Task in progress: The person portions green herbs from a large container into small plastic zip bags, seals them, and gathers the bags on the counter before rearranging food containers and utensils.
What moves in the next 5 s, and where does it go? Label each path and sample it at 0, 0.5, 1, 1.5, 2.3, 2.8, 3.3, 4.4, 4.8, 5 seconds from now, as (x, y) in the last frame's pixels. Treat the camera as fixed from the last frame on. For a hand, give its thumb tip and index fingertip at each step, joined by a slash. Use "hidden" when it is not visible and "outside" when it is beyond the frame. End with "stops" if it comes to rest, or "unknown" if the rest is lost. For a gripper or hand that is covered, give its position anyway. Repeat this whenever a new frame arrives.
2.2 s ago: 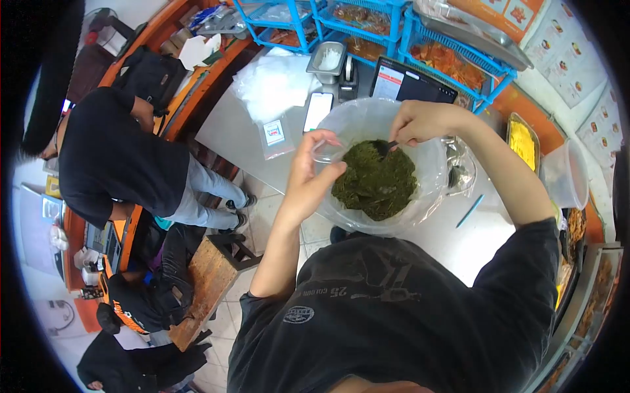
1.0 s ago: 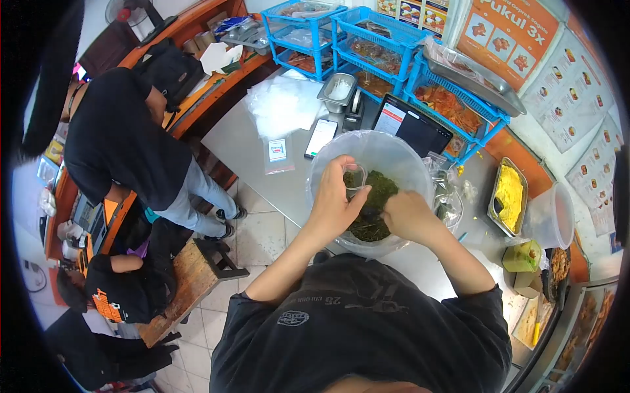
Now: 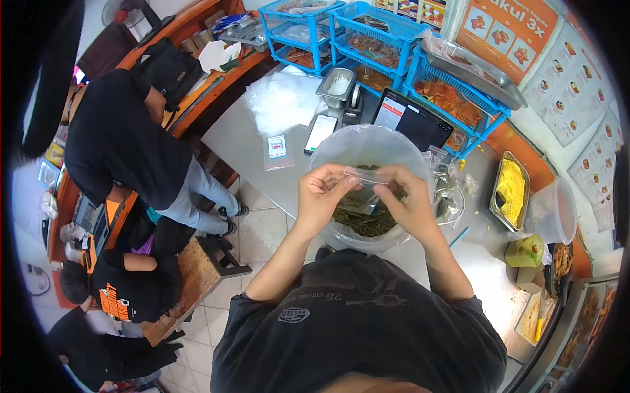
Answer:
small zip bag of herbs: (360, 191) (365, 187) (327, 177) (487, 171) hidden hidden hidden hidden hidden hidden
bunch of filled herb bags: hidden hidden hidden hidden (435, 170) (531, 200) (563, 203) hidden hidden hidden
bunch of filled herb bags: hidden hidden hidden hidden hidden (443, 187) (443, 187) (430, 175) (514, 185) (585, 206)
left hand: (353, 179)/(354, 172) (354, 177)/(357, 174) (304, 158)/(305, 160) (350, 177)/(352, 185) (302, 168)/(293, 147) (455, 250)/(456, 239) (460, 266)/(466, 239) (395, 280)/(390, 243) stops
right hand: (379, 187)/(379, 182) (384, 187)/(385, 185) (405, 194)/(408, 197) (489, 173)/(492, 171) (418, 189)/(426, 176) (533, 202)/(536, 186) (560, 195)/(568, 194) (431, 184)/(424, 171) (523, 187)/(526, 177) (587, 207)/(594, 204)

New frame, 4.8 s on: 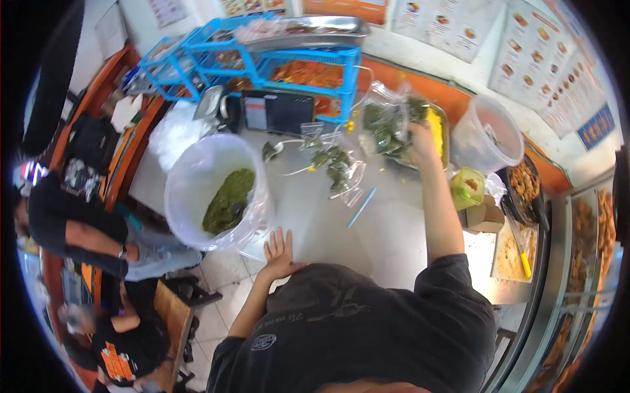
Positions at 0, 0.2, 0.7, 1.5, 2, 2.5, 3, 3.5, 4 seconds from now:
bunch of filled herb bags: (390, 124) (513, 111) hidden hidden hidden hidden hidden hidden hidden
green plastic pitcher: (467, 189) (467, 189) (467, 189) (467, 189) (453, 219) (451, 217) (423, 172) (384, 105) (385, 104)
lime green tongs: (470, 190) (470, 190) (442, 220) (389, 268) (399, 229) (442, 208) (415, 158) (373, 90) (383, 82)
left hand: (305, 268)/(286, 232) (305, 268)/(285, 232) (305, 267)/(287, 232) (372, 279)/(378, 265) (386, 236)/(386, 231) (447, 221)/(453, 210) (403, 256)/(408, 239) (308, 258)/(304, 243) (332, 248)/(330, 237)
right hand: (400, 122)/(402, 108) (516, 110)/(525, 103) (403, 127)/(406, 117) (426, 262)/(455, 240) (476, 226)/(475, 220) (473, 226)/(469, 219) (453, 178)/(446, 169) (394, 99)/(395, 102) (446, 220)/(447, 225)

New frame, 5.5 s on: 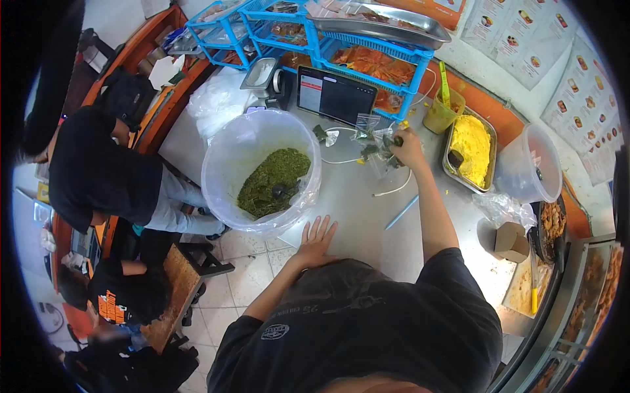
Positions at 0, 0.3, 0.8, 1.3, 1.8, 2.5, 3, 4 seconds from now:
bunch of filled herb bags: (388, 150) (369, 137) (545, 162) hidden hidden hidden hidden hidden
small bunch of filled herb bags: (367, 139) (367, 139) (367, 139) (370, 140) (367, 136) (354, 149) (323, 136) hidden
right hand: (393, 148)/(393, 138) (379, 129)/(381, 122) (554, 156)/(562, 158) (386, 134)/(393, 128) (370, 127)/(372, 128) (352, 134)/(362, 120) (320, 134)/(324, 121) (418, 161)/(420, 151)

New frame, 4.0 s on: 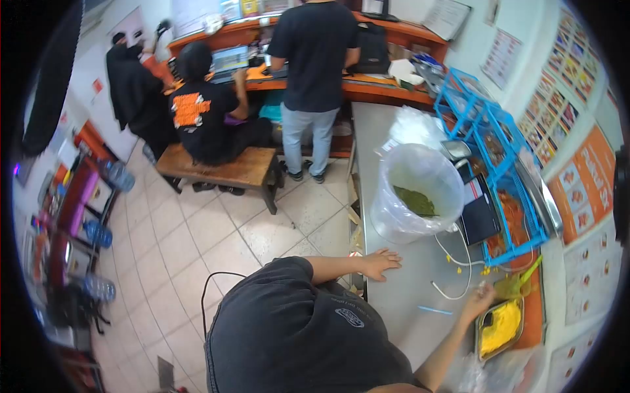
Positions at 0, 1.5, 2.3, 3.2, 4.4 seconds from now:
left hand: (382, 280)/(401, 265) (281, 240)/(290, 196) (289, 280)/(291, 285) (282, 289)/(282, 290) (278, 285)/(277, 285)
right hand: (481, 289)/(488, 284) (306, 233)/(304, 218) (324, 264)/(315, 261) (338, 288)/(330, 285) (285, 197)/(289, 195)

